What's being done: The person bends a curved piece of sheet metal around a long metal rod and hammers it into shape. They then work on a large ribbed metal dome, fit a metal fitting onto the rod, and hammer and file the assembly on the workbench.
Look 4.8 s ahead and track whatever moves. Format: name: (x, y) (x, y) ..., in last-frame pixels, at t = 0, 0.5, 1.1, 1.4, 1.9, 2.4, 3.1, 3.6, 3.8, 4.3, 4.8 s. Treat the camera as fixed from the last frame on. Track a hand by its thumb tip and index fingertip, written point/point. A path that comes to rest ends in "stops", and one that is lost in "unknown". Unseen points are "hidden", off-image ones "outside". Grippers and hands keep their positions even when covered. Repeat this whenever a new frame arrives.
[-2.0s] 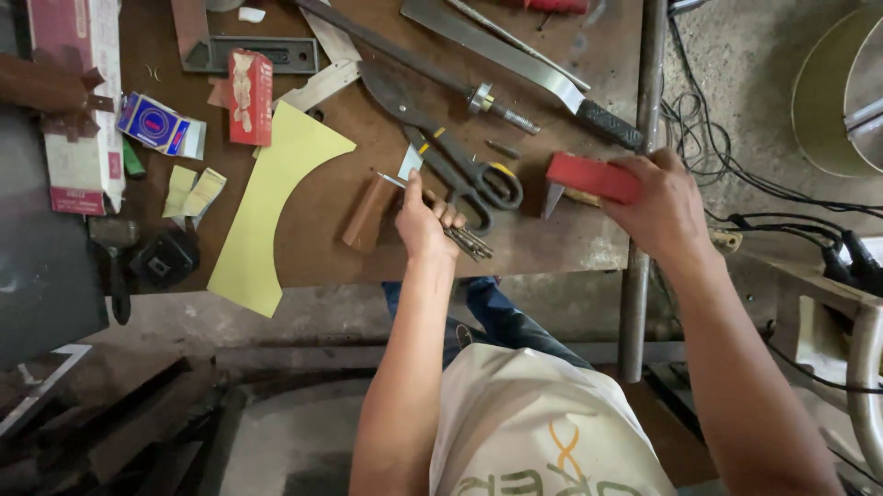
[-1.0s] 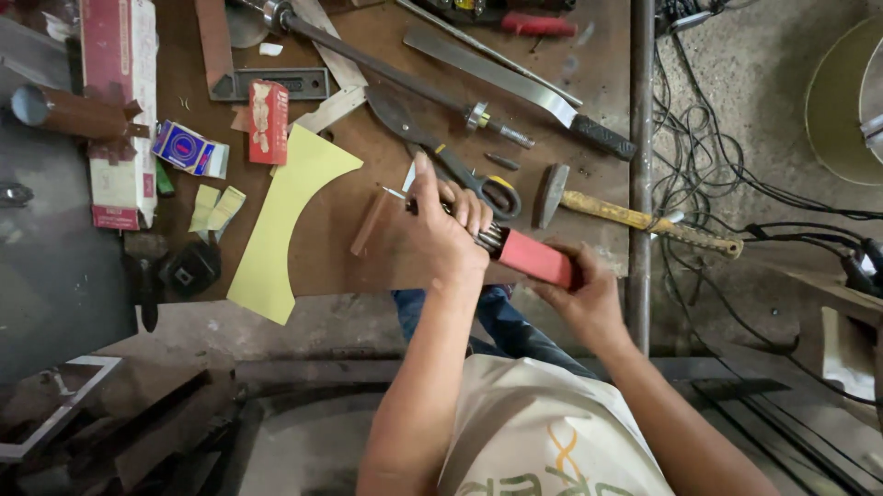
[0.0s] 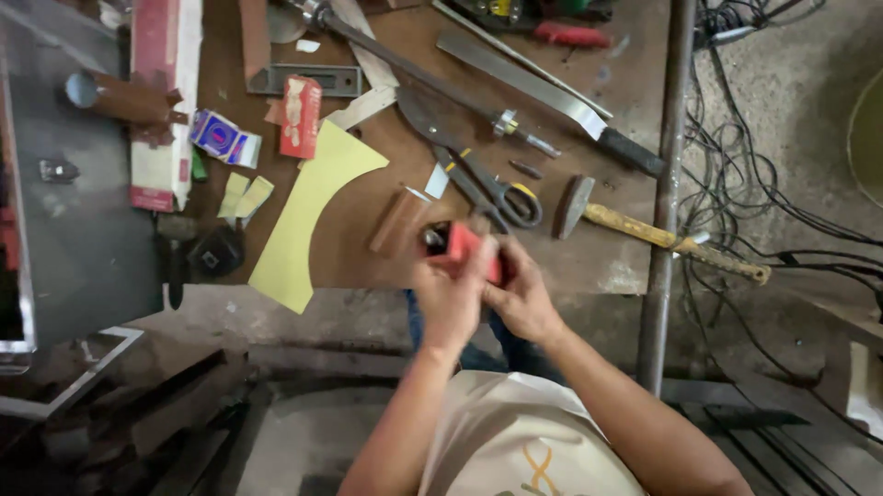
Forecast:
red rectangular case: (472, 252) (355, 196) (405, 117) stops
bundle of drill bits: (436, 238) (364, 184) (387, 137) stops
yellow-handled hammer: (643, 231) (643, 231) (643, 231) (643, 231) (643, 231) (658, 231) (592, 256) (558, 255) (566, 240) (583, 177) (595, 172)
small metal punch: (526, 169) (489, 169) (450, 168) (457, 136) (536, 87) (552, 92) (525, 59) (550, 93) stops
long metal rod with bearings: (421, 77) (421, 77) (421, 77) (440, 72) (462, 46) (491, 25) stops
left hand: (482, 243)/(464, 227) (373, 200)/(345, 183) (459, 175)/(465, 178) (468, 146)/(470, 134) (544, 102)/(551, 79) (558, 107)/(573, 83) (531, 79)/(540, 68) (556, 110)/(565, 98) stops
right hand: (472, 281)/(482, 247) (533, 186)/(542, 171) (511, 198)/(540, 183) (545, 176)/(560, 154) (552, 158)/(561, 147) (636, 257)/(647, 224) (579, 274)/(591, 267) (542, 264)/(538, 257) (547, 248)/(542, 246) (561, 193)/(567, 199) (571, 185)/(573, 210)

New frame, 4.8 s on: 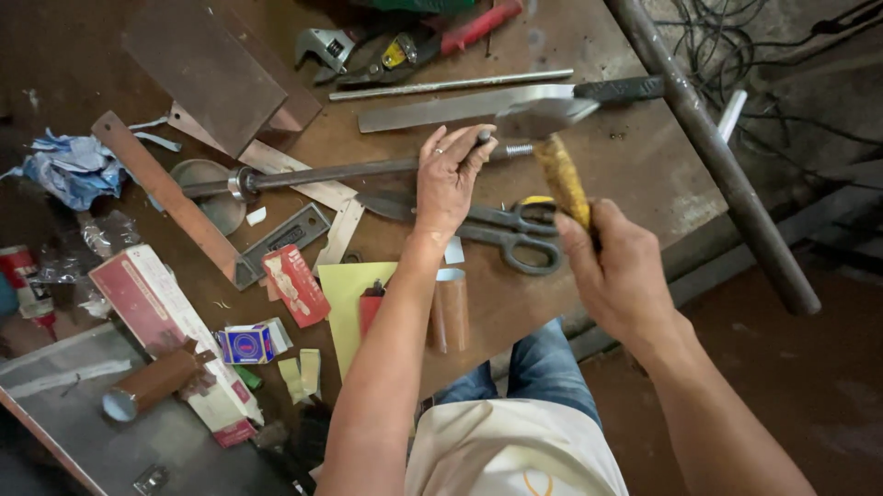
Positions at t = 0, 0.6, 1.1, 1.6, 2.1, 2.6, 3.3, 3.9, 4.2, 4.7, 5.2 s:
yellow-handled hammer: (575, 201) (558, 202) (569, 203) (557, 207) (549, 210) (560, 208) (606, 229) (582, 174) (576, 170) (573, 175) (584, 206)
small metal punch: (477, 143) (478, 151) (484, 153) (486, 159) (481, 159) (479, 157) (490, 164) (463, 160) (465, 153) (478, 156) (487, 158)
left hand: (491, 147)/(488, 128) (489, 151)/(485, 131) (496, 153)/(490, 136) (497, 159)/(490, 137) (489, 164)/(489, 140) (491, 162)/(485, 141) (497, 169)/(493, 151) (481, 157)/(479, 147) (482, 155)/(480, 143) (492, 162)/(487, 146) (496, 166)/(492, 146)
right hand: (563, 221)/(587, 235) (551, 222)/(576, 228) (559, 225)/(585, 238) (553, 226)/(577, 234) (554, 232)/(574, 233) (559, 229)/(585, 239) (589, 243)/(608, 227) (547, 183)/(567, 166) (541, 173)/(556, 167) (540, 167)/(556, 166) (564, 217)/(593, 225)

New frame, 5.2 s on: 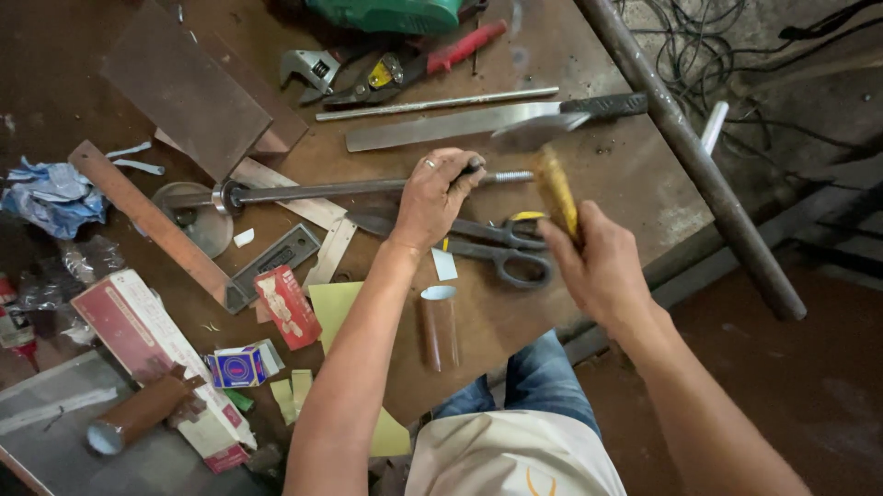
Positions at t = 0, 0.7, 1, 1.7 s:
yellow-handled hammer: (567, 214) (628, 240) (590, 248) (570, 189)
right hand: (544, 226)/(574, 233) (593, 256)/(632, 256) (557, 252)/(581, 244) (532, 186)/(544, 181)

